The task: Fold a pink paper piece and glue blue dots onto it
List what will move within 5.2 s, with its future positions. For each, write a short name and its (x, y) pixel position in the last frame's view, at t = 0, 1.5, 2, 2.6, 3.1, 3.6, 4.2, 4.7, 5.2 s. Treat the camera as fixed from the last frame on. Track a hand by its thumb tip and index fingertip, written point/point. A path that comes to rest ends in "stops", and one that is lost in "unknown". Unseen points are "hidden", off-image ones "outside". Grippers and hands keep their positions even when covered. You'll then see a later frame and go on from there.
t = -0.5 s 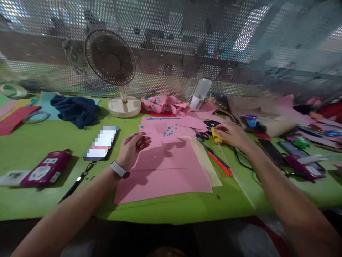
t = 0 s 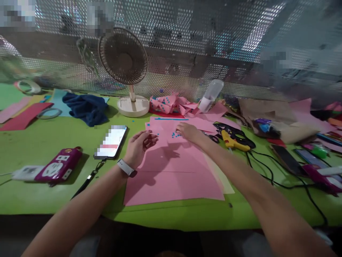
folded pink paper piece: (162, 133) (162, 132) (162, 133) (169, 137) (167, 140) (168, 139) (171, 140) stops
small blue paper dot: hidden hidden hidden (176, 132) (167, 141) (169, 139) (173, 140) (169, 143) (168, 142)
left hand: (152, 132)/(152, 132) (154, 133)/(153, 134) (154, 133)/(154, 134) (162, 139)/(163, 142) (167, 143)/(166, 145) (169, 145)/(165, 146) (168, 146)/(165, 137) (168, 144)/(164, 136) (165, 141)/(162, 135)
right hand: (177, 132)/(177, 132) (177, 131)/(177, 131) (178, 130)/(177, 131) (179, 134)/(178, 134) (170, 141)/(168, 142) (172, 140)/(171, 140) (175, 141)/(173, 141) (173, 144)/(172, 144) (178, 139)/(179, 139)

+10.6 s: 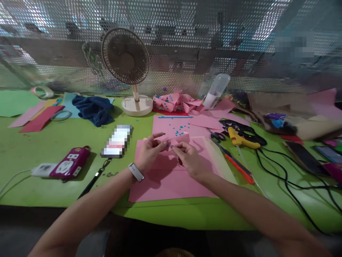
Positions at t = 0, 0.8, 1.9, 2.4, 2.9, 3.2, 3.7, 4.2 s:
yellow hot glue gun: (239, 140) (239, 140) (236, 138) (252, 120) (220, 142) (203, 154) stops
small blue paper dot: hidden hidden (168, 137) (169, 138) (172, 141) stops
left hand: (168, 141)/(166, 134) (168, 139)/(164, 130) (169, 140)/(168, 142) (170, 140)/(169, 143) (173, 143)/(172, 146) stops
right hand: (172, 146)/(174, 151) (170, 143)/(173, 147) (243, 144)/(241, 135) (244, 130)/(242, 127) unknown

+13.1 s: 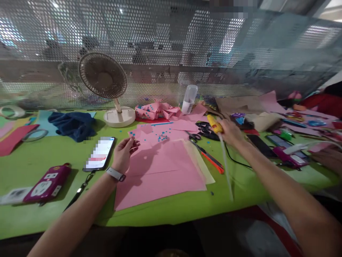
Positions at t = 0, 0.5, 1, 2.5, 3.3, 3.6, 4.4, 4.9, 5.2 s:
yellow hot glue gun: (215, 125) (207, 132) stops
folded pink paper piece: (140, 135) (139, 134) (140, 134) (144, 136) (145, 135) (145, 136) (144, 136) (153, 142) (154, 143)
small blue paper dot: (133, 135) (132, 133) (133, 135) (137, 136) (138, 137) (138, 137) (136, 137) (146, 142) (146, 142)
left hand: (135, 138)/(135, 140) (134, 136)/(133, 138) (135, 137)/(136, 139) (137, 139)/(139, 142) (138, 139)/(139, 142) (138, 139)/(139, 142) (136, 139)/(138, 142) (145, 144)/(145, 147) (146, 145)/(146, 147)
right hand: (215, 130)/(217, 125) (212, 137)/(210, 130) (168, 131)/(166, 131) (168, 131)/(166, 131) (166, 131)/(166, 132) (167, 132)/(165, 133) (170, 130)/(169, 131) (162, 151)/(161, 152) (163, 150)/(162, 151)

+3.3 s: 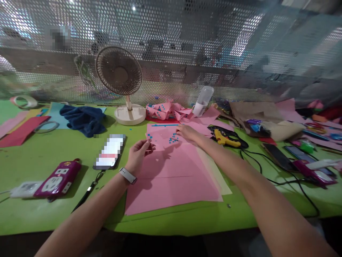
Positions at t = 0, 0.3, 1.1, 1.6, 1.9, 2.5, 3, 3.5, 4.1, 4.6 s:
folded pink paper piece: (159, 136) (159, 137) (158, 137) (166, 144) stops
small blue paper dot: (151, 137) (152, 138) (150, 138) (159, 143) stops
left hand: (152, 140)/(152, 143) (152, 140)/(152, 143) (151, 140)/(150, 142) (159, 146)/(157, 148) (160, 147)/(158, 148) stops
right hand: (177, 133)/(176, 133) (177, 133)/(175, 135) (182, 132)/(180, 133) (174, 153)/(173, 155) stops

